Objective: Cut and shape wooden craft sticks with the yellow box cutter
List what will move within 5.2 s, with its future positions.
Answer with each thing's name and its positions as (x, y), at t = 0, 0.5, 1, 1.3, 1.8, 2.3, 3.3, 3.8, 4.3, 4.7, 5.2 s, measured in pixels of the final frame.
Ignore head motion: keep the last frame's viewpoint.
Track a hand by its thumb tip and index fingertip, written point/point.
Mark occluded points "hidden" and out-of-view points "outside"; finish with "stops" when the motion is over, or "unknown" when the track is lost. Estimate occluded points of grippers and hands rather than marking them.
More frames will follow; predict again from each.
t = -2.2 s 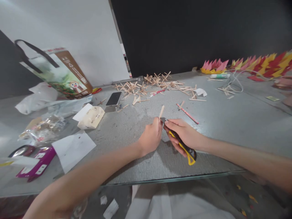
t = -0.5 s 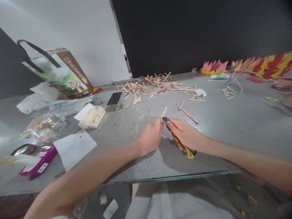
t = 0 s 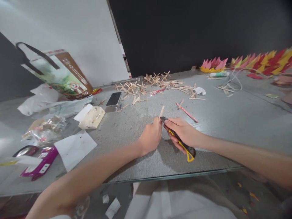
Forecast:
yellow and black box cutter: (179, 140) (180, 139) (178, 133) (177, 135) (177, 135) (178, 137) (181, 136) (178, 138) (179, 136) (178, 131) (177, 118)
left hand: (159, 127)/(161, 127) (160, 123)/(160, 126) (159, 118)/(159, 125) (161, 120)/(161, 126) stops
right hand: (163, 122)/(169, 130) (164, 120)/(168, 128) (167, 117)/(170, 125) (164, 121)/(168, 128) (165, 120)/(168, 128) (165, 123)/(167, 130) (168, 121)/(169, 128) (164, 122)/(167, 128) (165, 119)/(167, 127) (167, 115)/(169, 123) (164, 117)/(168, 121)

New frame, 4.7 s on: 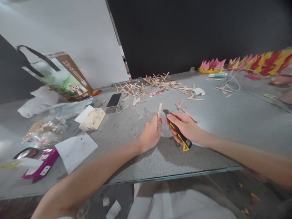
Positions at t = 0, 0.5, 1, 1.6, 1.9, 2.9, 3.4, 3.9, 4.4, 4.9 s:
yellow and black box cutter: (178, 131) (177, 118) (179, 123) (180, 135) (180, 136) (182, 137) (179, 138) (180, 137) (180, 137) (179, 138)
wooden craft stick: (160, 111) (164, 117) (160, 111) (163, 113) (164, 113) (165, 113) (164, 113) stops
right hand: (167, 115)/(169, 123) (165, 118)/(169, 121) (169, 115)/(169, 119) (166, 121)/(170, 128) (167, 121)/(170, 127) (168, 122)/(169, 127) (165, 122)/(168, 127) (166, 122)/(169, 127) (166, 122)/(169, 127) (163, 122)/(167, 128)

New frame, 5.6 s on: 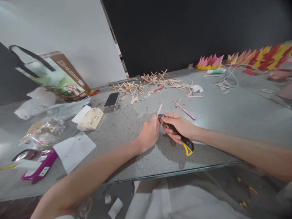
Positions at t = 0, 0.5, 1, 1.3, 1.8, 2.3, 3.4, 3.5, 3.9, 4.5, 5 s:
yellow and black box cutter: (177, 134) (179, 133) (179, 129) (181, 127) (177, 118) (177, 117) (175, 134) (175, 134) (177, 133) stops
left hand: (158, 119)/(159, 124) (158, 119)/(159, 124) (159, 118)/(159, 124) (160, 117)/(160, 125) (155, 112)/(155, 120) (163, 119)/(160, 128) (158, 119)/(161, 124) (158, 119)/(161, 124) (159, 119)/(160, 125) (158, 120)/(161, 122) (157, 121)/(159, 121)
right hand: (161, 119)/(164, 123) (162, 118)/(163, 122) (163, 116)/(162, 121) (164, 116)/(162, 120) (164, 113)/(165, 114) (161, 114)/(167, 118) (163, 119)/(167, 127) (163, 119)/(167, 127) (164, 119)/(168, 126) (165, 117)/(167, 124) (165, 118)/(170, 124)

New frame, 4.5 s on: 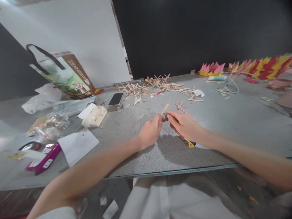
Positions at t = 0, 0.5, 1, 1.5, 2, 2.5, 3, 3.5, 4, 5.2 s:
yellow and black box cutter: (180, 131) (180, 131) (179, 134) (180, 124) (167, 119) (168, 121) (177, 109) (180, 113) (174, 118) (166, 119)
wooden craft stick: (164, 110) (164, 110) (164, 111) (164, 109) (167, 113) (169, 113) (169, 115) (166, 118) (155, 116) (160, 115)
left hand: (161, 119)/(163, 122) (160, 120)/(161, 122) (160, 121)/(161, 123) (156, 117)/(157, 117) (162, 121)/(162, 123) (163, 120)/(165, 126) (163, 121)/(165, 127) (163, 120)/(164, 126) (163, 115)/(162, 118) (162, 123)/(163, 112)
right hand: (168, 117)/(169, 124) (168, 117)/(172, 124) (167, 118)/(169, 124) (171, 112)/(172, 120) (166, 123)/(171, 127) (170, 120)/(173, 127) (179, 111)/(178, 113) (169, 113)/(173, 116) (166, 119)/(171, 120) (173, 122)/(165, 120)

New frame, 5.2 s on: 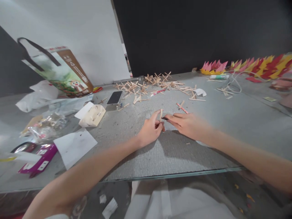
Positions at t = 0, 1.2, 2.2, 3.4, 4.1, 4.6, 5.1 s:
yellow and black box cutter: (167, 119) (167, 120) (165, 118) (166, 118) (167, 120) (172, 126) (178, 134)
left hand: (163, 124)/(164, 112) (162, 123)/(163, 113) (163, 122)/(162, 110) (160, 122)/(164, 111) (161, 122)/(163, 112) (161, 121)/(161, 106) (166, 118)/(160, 107)
right hand: (175, 122)/(166, 120) (174, 124)/(166, 120) (176, 125)/(166, 118) (175, 127)/(167, 120) (172, 126)/(165, 122) (167, 122)/(163, 123) (166, 123)/(166, 129)

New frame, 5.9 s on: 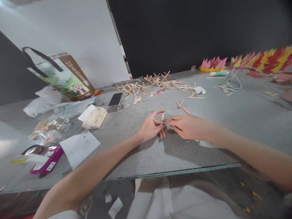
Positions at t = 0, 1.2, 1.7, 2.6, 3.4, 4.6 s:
yellow and black box cutter: (168, 123) (167, 123) (173, 114) (168, 120) (177, 132) (179, 112)
wooden craft stick: (162, 120) (165, 121) (158, 113) (159, 115) (158, 117) (159, 114)
left hand: (170, 124)/(164, 112) (169, 126)/(165, 112) (163, 117)/(157, 105) (160, 121)/(159, 107) (160, 121)/(160, 109) (166, 119)/(157, 105)
right hand: (174, 126)/(168, 127) (168, 123)/(165, 120) (168, 115)/(168, 115) (167, 121)/(165, 124) (163, 121)/(167, 129) (168, 112)/(170, 116)

